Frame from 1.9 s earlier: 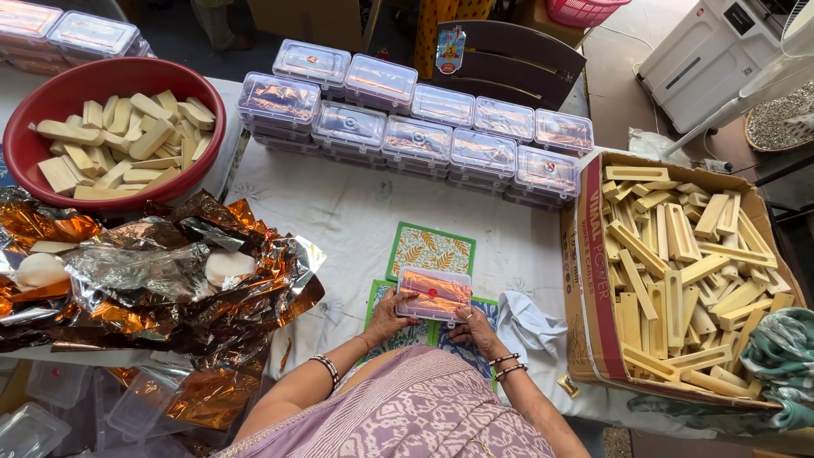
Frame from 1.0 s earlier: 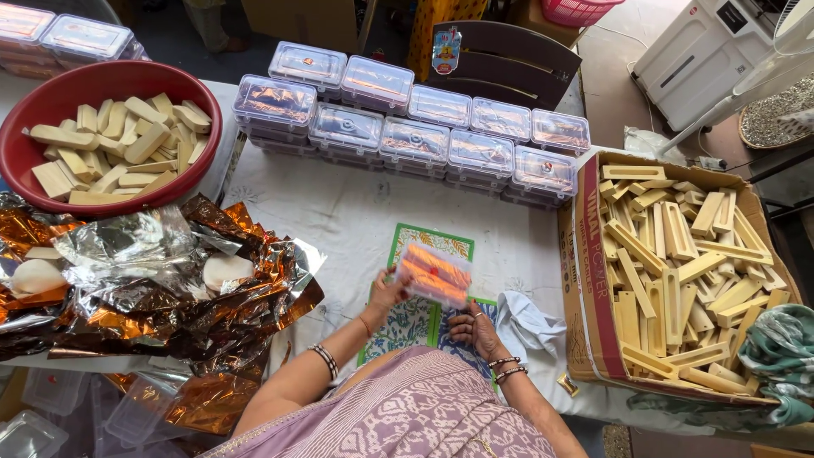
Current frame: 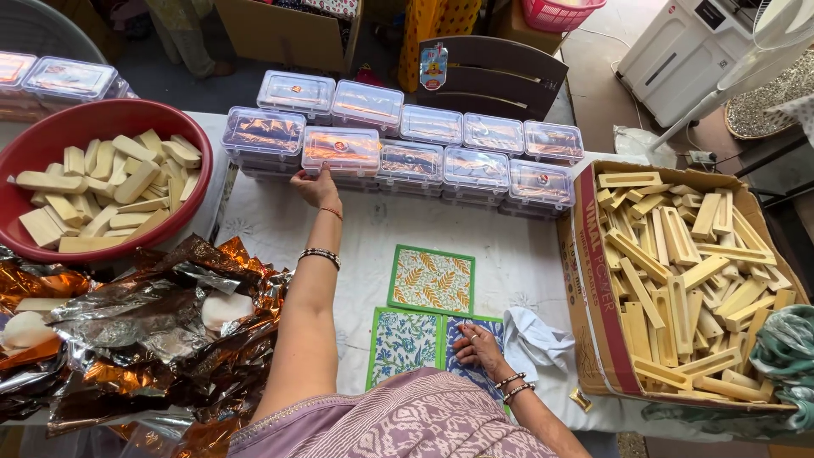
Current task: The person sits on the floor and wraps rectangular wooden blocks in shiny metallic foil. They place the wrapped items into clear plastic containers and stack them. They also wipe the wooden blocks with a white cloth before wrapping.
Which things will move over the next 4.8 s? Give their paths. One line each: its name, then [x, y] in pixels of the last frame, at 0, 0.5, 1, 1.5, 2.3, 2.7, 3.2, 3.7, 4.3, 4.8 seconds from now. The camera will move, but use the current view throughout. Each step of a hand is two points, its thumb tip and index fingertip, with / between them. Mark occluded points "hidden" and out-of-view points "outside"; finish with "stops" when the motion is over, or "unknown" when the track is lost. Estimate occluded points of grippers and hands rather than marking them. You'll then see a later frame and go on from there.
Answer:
silver and copper foil sheet: [127, 316] [127, 316] [127, 316] [127, 316] [127, 316] [127, 316] [133, 305] [129, 300] [124, 304] [137, 300]
left hand: [326, 161]/[304, 170] [360, 201]/[356, 200] [407, 325]/[404, 300] [405, 327]/[401, 303] [391, 325]/[384, 310] [250, 315]/[232, 313] [231, 307]/[224, 312] [227, 314]/[213, 305] [183, 325]/[171, 321] [167, 305]/[102, 284]
right hand: [464, 326]/[457, 328] [464, 327]/[457, 329] [460, 327]/[455, 329] [505, 334]/[518, 312] [517, 339]/[524, 319] stops

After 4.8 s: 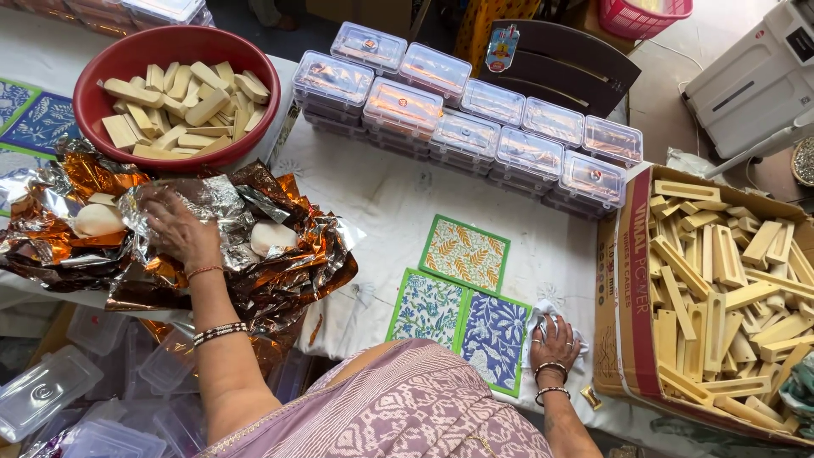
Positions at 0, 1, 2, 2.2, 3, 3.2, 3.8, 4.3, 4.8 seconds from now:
silver and copper foil sheet: [188, 210] [224, 183] [309, 214] [400, 299] [435, 256] [442, 263] [445, 268] [489, 258] [525, 282]
left hand: [213, 221]/[162, 186] [213, 198]/[207, 198] [295, 167]/[304, 171] [405, 261]/[415, 260] [415, 257]/[407, 224] [425, 300]/[429, 278] [429, 299]/[430, 289] [452, 267]/[460, 268] [474, 318]/[482, 293]
right hand: [536, 330]/[548, 313] [536, 329]/[548, 312] [535, 330]/[547, 314] [532, 330]/[545, 314] [534, 331]/[547, 316] [533, 331]/[545, 315] [534, 332]/[545, 317] [534, 331]/[544, 315] [573, 337]/[571, 316]

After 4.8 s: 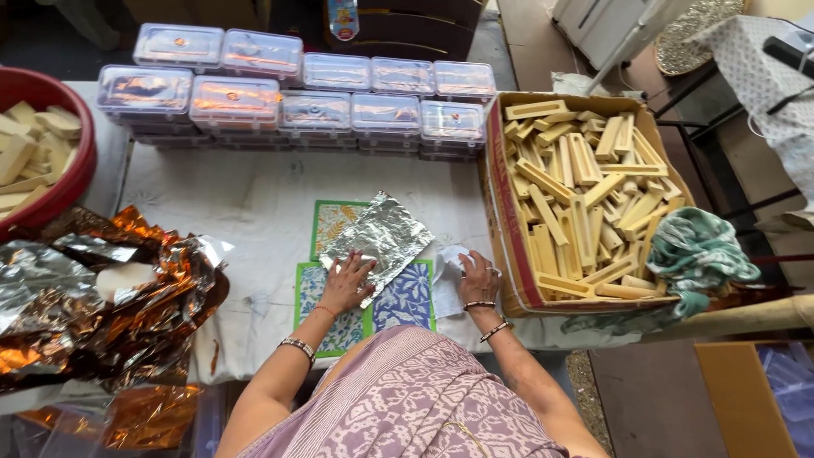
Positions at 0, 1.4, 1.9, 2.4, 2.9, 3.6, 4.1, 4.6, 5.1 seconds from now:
silver and copper foil sheet: [380, 242] [404, 238] [381, 238] [359, 240] [348, 232] [348, 232] [322, 232] stops
pair of slotted wooden blocks: hidden hidden hidden [422, 194] [368, 233] [359, 242] [379, 241] [388, 235] [400, 238]
left hand: [375, 288]/[376, 262] [382, 282]/[379, 259] [378, 280]/[369, 259] [377, 262]/[366, 252] [349, 234]/[356, 235] [345, 230]/[351, 223] [346, 283]/[342, 258] [319, 272]/[320, 272] [345, 280]/[337, 277]
right hand: [469, 273]/[461, 255] [560, 176]/[562, 167] [531, 182]/[542, 166] [430, 214]/[440, 198] [377, 230]/[374, 230] [364, 237]/[360, 241] [384, 254]/[390, 235] [390, 248]/[396, 232] [399, 248]/[406, 234]

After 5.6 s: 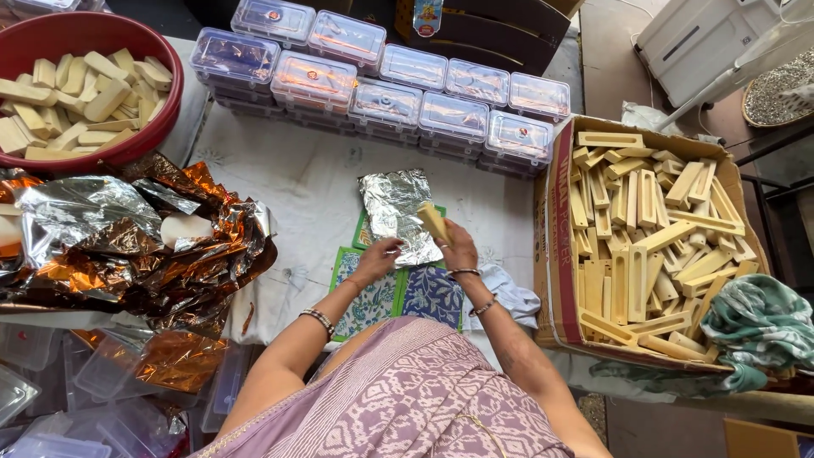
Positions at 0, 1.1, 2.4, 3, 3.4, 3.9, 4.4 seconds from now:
pair of slotted wooden blocks: [435, 225] [402, 240] stops
left hand: [403, 254]/[406, 246] [394, 271]/[394, 261] [394, 285]/[392, 267] [387, 239]/[374, 218] [392, 271]/[386, 266] [391, 265]/[387, 259] [397, 267]/[399, 257]
right hand: [436, 237]/[447, 217] [422, 249]/[418, 230] [422, 256]/[417, 236] [425, 255]/[426, 233] [427, 253]/[419, 234] [409, 278]/[413, 239] [415, 270]/[414, 239]

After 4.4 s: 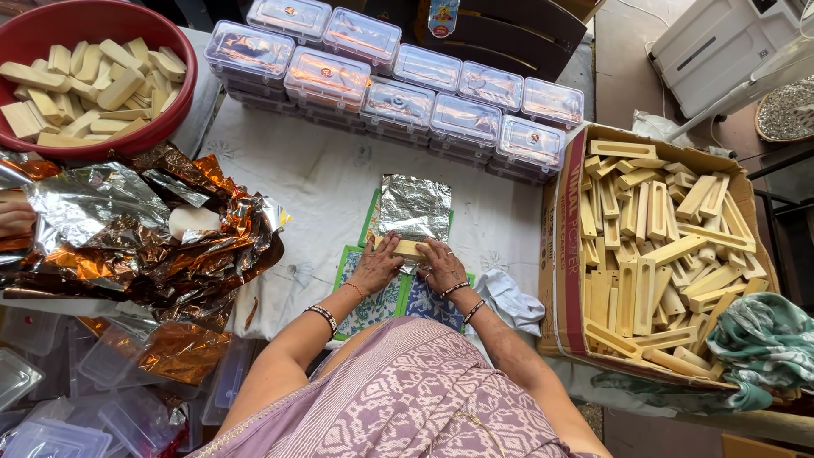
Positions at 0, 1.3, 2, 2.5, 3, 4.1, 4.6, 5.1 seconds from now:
left hand: [400, 271]/[403, 262] [394, 268]/[392, 266] [403, 273]/[407, 258] [396, 257]/[395, 255] [395, 253]/[394, 251] [392, 258]/[390, 257] [391, 246]/[391, 245] [392, 232]/[387, 230]
right hand: [419, 275]/[418, 244] [433, 263]/[427, 248] [433, 266]/[426, 247] [435, 264]/[427, 249] [434, 263]/[426, 249] [435, 265]/[431, 242] [438, 258]/[427, 244] [440, 245]/[433, 239]

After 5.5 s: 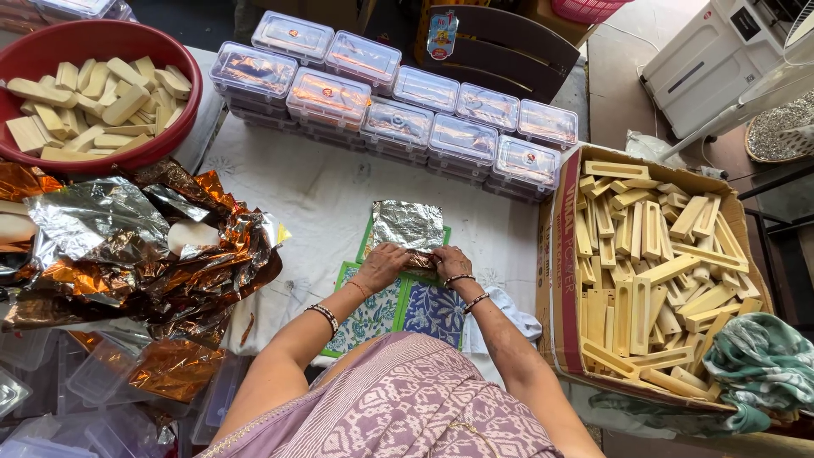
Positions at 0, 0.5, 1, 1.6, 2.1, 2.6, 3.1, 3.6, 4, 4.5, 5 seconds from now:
silver and copper foil sheet: [407, 233] [408, 231] [409, 238] [408, 237] [407, 244] [405, 245] [408, 252] [409, 252] [409, 261] stops
left hand: [404, 262]/[410, 257] [393, 264]/[401, 249] [390, 259]/[401, 250] [389, 268]/[393, 247] [389, 259]/[389, 253] [390, 273]/[386, 252] [387, 259]/[387, 248] [390, 260]/[392, 249] [389, 263]/[392, 253] [393, 265]/[393, 252] [390, 259]/[394, 252]
right hand: [433, 257]/[432, 254] [432, 253]/[438, 243] [426, 265]/[421, 255] [420, 272]/[424, 253] [427, 263]/[424, 256] [426, 275]/[428, 256] [429, 264]/[428, 255] stops

